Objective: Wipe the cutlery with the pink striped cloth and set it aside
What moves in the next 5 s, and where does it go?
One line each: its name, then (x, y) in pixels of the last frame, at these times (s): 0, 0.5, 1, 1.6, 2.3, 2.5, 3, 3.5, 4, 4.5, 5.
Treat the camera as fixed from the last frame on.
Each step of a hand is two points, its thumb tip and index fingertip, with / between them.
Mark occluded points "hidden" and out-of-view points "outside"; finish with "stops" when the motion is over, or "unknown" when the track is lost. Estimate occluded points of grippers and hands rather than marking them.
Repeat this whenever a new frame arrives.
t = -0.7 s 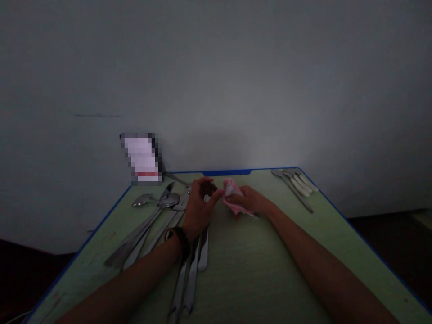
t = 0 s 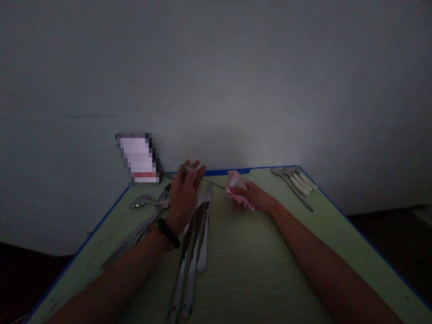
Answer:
pink striped cloth: (238, 190) (239, 187) (246, 186) (243, 179) (232, 183) (237, 179) (233, 184) (239, 184) (235, 186) (242, 182) (249, 178)
round-bowled steel spoon: (208, 181) (196, 174) (224, 208) (222, 212) (218, 213) (218, 212) (218, 213) (221, 213) (222, 213) (227, 201) (232, 195)
left hand: (197, 171)/(195, 163) (195, 169)/(203, 170) (231, 194)/(236, 201) (231, 197)/(235, 203) (228, 197)/(231, 204) (225, 194)/(229, 201) (228, 196)/(229, 205) (231, 199)/(232, 197) (232, 200)/(234, 198) (232, 202)/(236, 205) (232, 201)/(235, 203)
right hand: (231, 191)/(232, 198) (234, 182)/(232, 188) (245, 177)/(240, 179) (245, 174)/(238, 173) (239, 180)/(236, 175) (243, 177)/(241, 174) (239, 180)/(232, 178) (244, 173)/(226, 178) (236, 182)/(233, 177) unknown

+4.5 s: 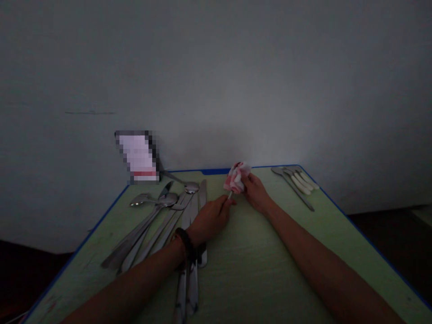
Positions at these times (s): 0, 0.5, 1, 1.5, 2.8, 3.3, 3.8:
pink striped cloth: (242, 180) (249, 176) (252, 174) (246, 177) (245, 178) (240, 179) (247, 178)
round-bowled steel spoon: (227, 200) (233, 193) (234, 194) (233, 195) (234, 199) stops

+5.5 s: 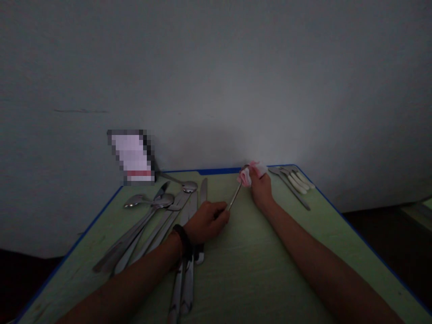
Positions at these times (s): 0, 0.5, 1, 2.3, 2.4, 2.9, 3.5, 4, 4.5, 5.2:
pink striped cloth: (250, 174) (251, 174) (234, 186) (231, 187) (231, 187) (231, 187) (231, 187) (224, 185) (219, 188) (219, 195)
round-bowled steel spoon: (235, 195) (228, 191) (224, 181) (290, 179) (291, 181) (290, 182) (290, 182) (289, 187) stops
long steel spoon: (136, 228) (136, 228) (136, 228) (136, 228) (136, 228) (136, 228) (136, 228) (136, 228) (157, 240) (171, 234)
left hand: (231, 211)/(224, 224) (221, 196)/(222, 210) (222, 193)/(224, 202) (227, 198)/(229, 201) (226, 198)/(229, 201) (227, 198)/(229, 202) (227, 200)/(229, 203) (223, 202)/(225, 205) (183, 188)/(186, 190) (195, 192)/(200, 193)
right hand: (251, 168)/(246, 168) (258, 167)/(248, 169) (240, 175)/(238, 171) (287, 174)/(288, 177) (287, 177)/(288, 179) (286, 179)/(287, 179) (288, 182)/(287, 179) (235, 181)/(236, 178) (225, 191)/(228, 194) (227, 200)/(228, 201)

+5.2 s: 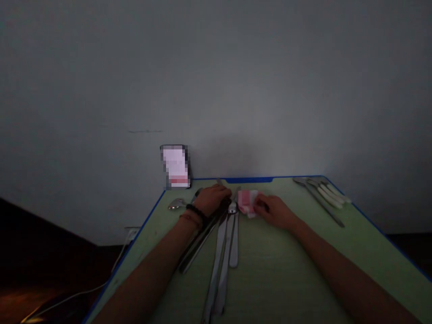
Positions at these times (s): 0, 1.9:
pink striped cloth: (248, 202) (244, 216)
long steel spoon: (207, 235) (190, 246)
right hand: (255, 208)/(256, 209) (246, 222)/(254, 223)

